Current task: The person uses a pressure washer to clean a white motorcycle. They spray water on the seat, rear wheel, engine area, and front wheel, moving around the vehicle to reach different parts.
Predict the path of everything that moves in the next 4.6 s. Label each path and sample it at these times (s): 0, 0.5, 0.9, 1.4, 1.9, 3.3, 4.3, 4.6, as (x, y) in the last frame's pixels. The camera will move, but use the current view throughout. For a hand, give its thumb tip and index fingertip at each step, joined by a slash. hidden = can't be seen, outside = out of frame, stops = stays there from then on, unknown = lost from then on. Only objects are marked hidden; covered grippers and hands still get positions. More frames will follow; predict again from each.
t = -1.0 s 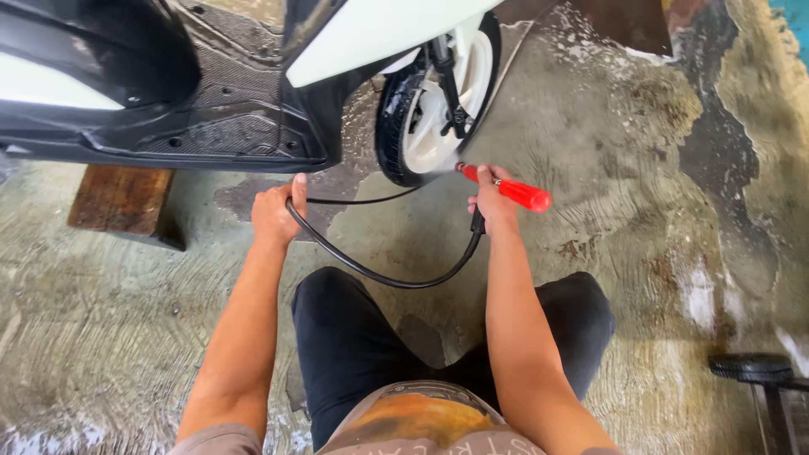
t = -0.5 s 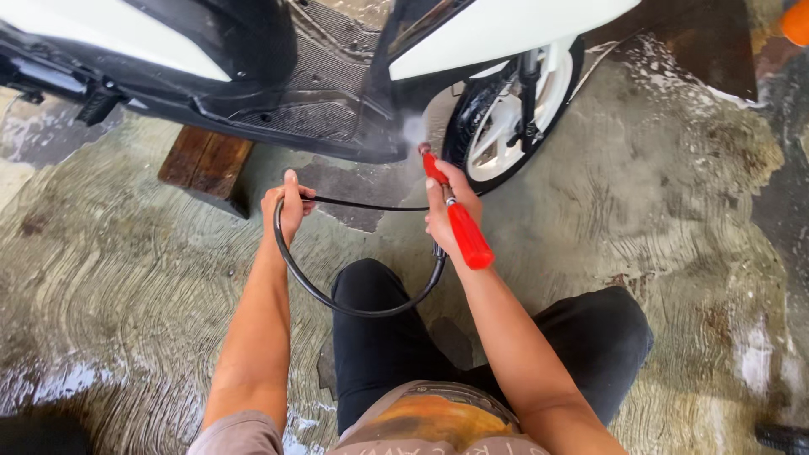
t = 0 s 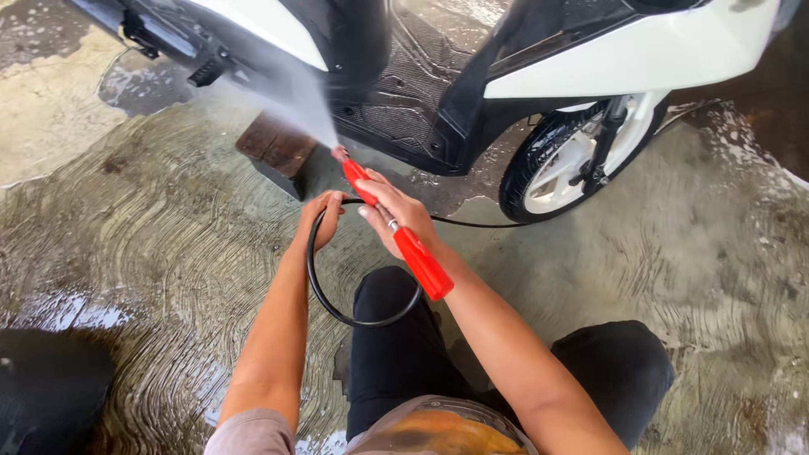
red pressure washer spray gun: (394, 226) (376, 223) (370, 225) (388, 180) (326, 207) (489, 195) (376, 156) (316, 163)
black pressure washer hose: (331, 310) (347, 306) (340, 308) (298, 338) (279, 351) (361, 259) (321, 271) (259, 282)
left hand: (336, 193)/(345, 199) (332, 200)/(337, 200) (341, 204)/(344, 203) (269, 199)/(290, 232) (207, 202)/(229, 225) (356, 148)/(356, 171) (284, 179)/(280, 193) (234, 151)/(251, 169)
right hand: (365, 211)/(364, 182) (344, 214)/(336, 186) (337, 215)/(332, 186) (347, 162)/(343, 149) (294, 189)/(293, 173) (467, 170)/(467, 169) (350, 144)/(352, 141) (291, 145)/(295, 138)

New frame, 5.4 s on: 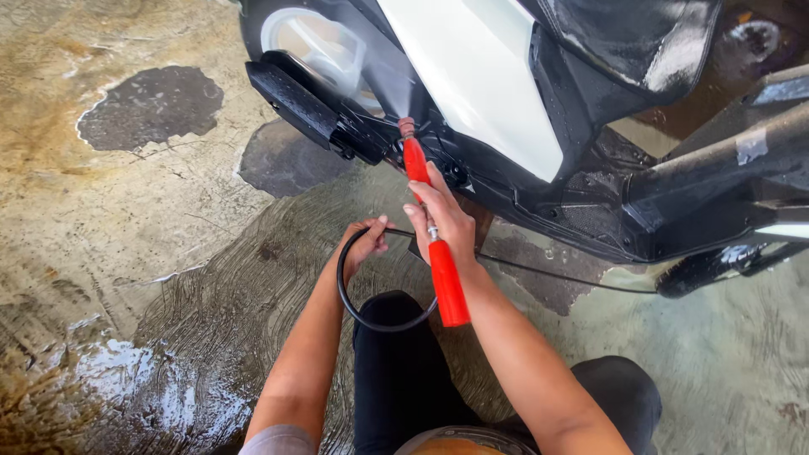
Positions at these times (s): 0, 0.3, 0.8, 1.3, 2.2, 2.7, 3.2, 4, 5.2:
red pressure washer spray gun: (432, 230) (420, 214) (391, 217) (406, 218) (554, 339) (708, 440) outside outside outside
black pressure washer hose: (351, 310) (352, 317) (343, 310) (342, 315) (440, 397) (475, 424) (455, 432) (463, 432) (470, 408)
left hand: (384, 219)/(392, 231) (387, 209)/(395, 221) (382, 208)/(387, 222) (382, 220)/(388, 232) (467, 316)/(462, 314) (508, 329)/(497, 329) (452, 375)/(461, 362) outside outside
right hand: (403, 202)/(411, 181) (395, 190)/(403, 179) (379, 196)/(382, 177) (388, 198)/(404, 164) (522, 315)/(532, 289) (698, 392)/(707, 385) (665, 444)/(662, 449) outside outside

